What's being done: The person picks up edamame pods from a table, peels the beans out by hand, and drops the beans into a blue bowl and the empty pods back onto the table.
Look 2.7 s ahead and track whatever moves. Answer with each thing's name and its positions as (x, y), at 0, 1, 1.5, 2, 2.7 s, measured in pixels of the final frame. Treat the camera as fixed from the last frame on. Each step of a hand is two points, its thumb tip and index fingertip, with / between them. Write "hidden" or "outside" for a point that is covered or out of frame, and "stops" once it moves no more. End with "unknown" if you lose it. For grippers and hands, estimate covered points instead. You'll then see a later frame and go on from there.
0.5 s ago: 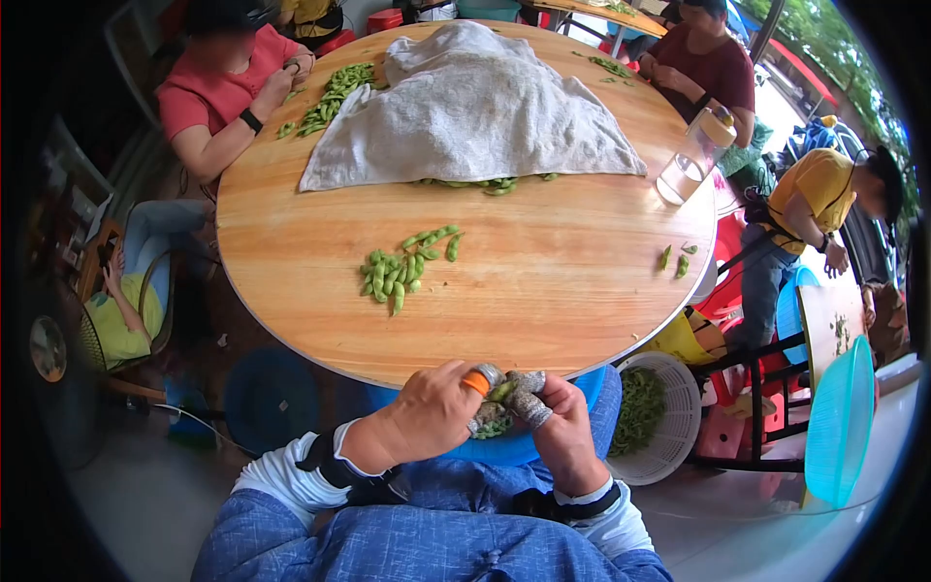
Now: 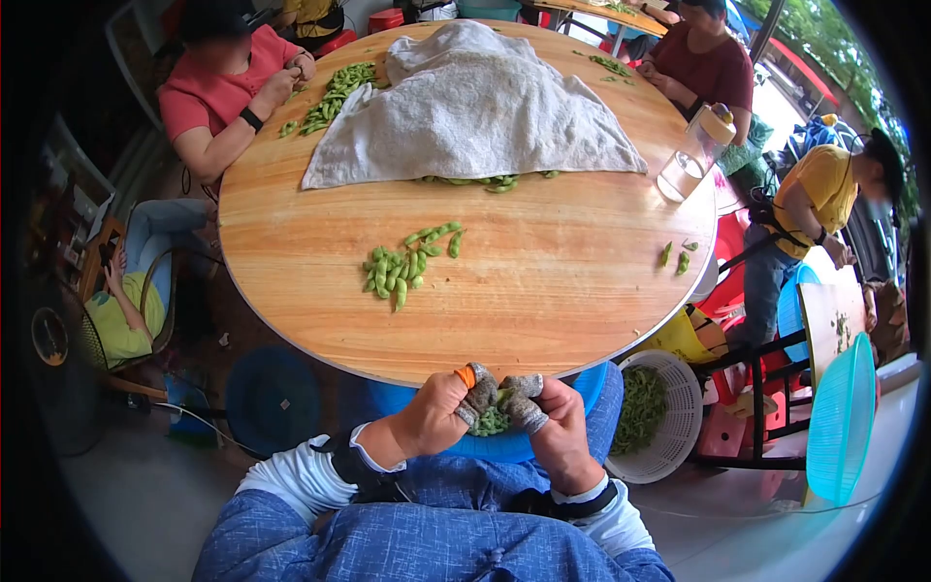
green edamame pod: (503, 396) (492, 392) (656, 380) hidden hidden
left hand: (484, 405)/(499, 387) (480, 399)/(489, 395) (464, 334)/(464, 330) (449, 256)/(448, 257) (478, 445)/(484, 426)
right hand: (512, 403)/(503, 386) (504, 416)/(500, 399) (662, 384)/(664, 371) (612, 386)/(610, 373) (467, 378)/(460, 357)

